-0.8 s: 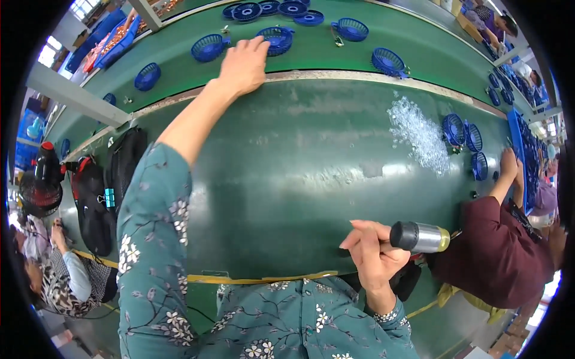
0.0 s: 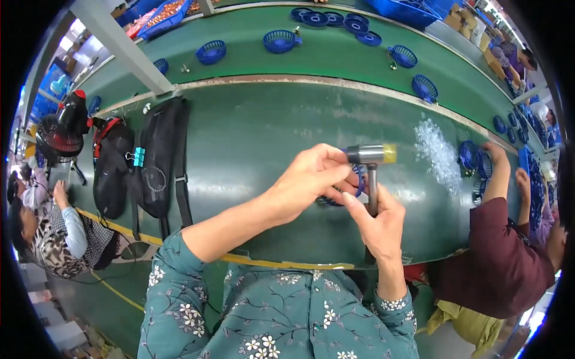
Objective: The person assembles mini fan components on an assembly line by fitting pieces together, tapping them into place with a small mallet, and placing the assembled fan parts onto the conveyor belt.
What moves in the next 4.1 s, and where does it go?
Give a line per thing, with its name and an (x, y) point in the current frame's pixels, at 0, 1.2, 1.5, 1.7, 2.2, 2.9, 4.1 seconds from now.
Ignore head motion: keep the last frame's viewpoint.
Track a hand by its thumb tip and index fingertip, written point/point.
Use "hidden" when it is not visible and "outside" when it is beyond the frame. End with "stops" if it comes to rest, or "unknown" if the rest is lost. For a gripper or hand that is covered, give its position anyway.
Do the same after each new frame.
small mallet with black and yellow head: (372, 166) (365, 151) (359, 147) (354, 145) (342, 194) (349, 196) (339, 170)
blue fan housing with wired circuit board: (346, 184) (332, 191) (332, 192) (330, 190) (316, 176) (315, 180) (312, 201)
left hand: (345, 161)/(347, 164) (314, 202)/(330, 213) (319, 201)/(334, 212) (326, 206)/(337, 212) (317, 196)/(331, 203) (320, 204)/(321, 194) (316, 229)/(322, 212)
right hand: (349, 195)/(358, 179) (354, 174)/(350, 179) (351, 172)/(349, 180) (345, 166)/(348, 179) (330, 220)/(329, 210) (346, 226)/(351, 213) (338, 189)/(348, 200)

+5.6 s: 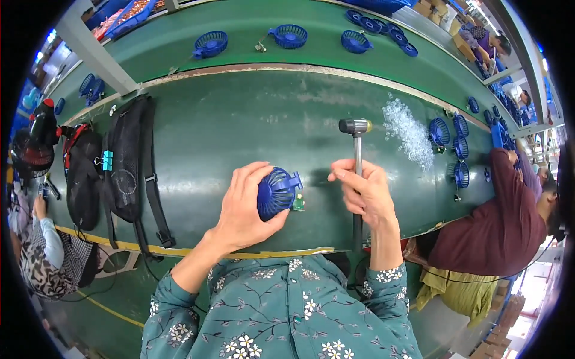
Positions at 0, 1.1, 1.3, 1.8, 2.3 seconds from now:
small mallet with black and yellow head: (358, 146) (335, 168) (342, 161) (340, 166) (329, 169)
blue fan housing with wired circuit board: (277, 192) (288, 203) (288, 201) (215, 56) (207, 37)
blue fan housing with wired circuit board: (211, 44) (211, 44) (211, 44) (211, 44) (260, 41)
left hand: (279, 207)/(270, 166) (291, 221)/(288, 177) (297, 221)/(283, 173) (214, 67)/(209, 54) (241, 66)/(243, 66)
right hand: (340, 170)/(337, 169) (312, 193)/(307, 186) (315, 189)/(312, 181) (323, 185)/(320, 186) (316, 188)/(313, 196)

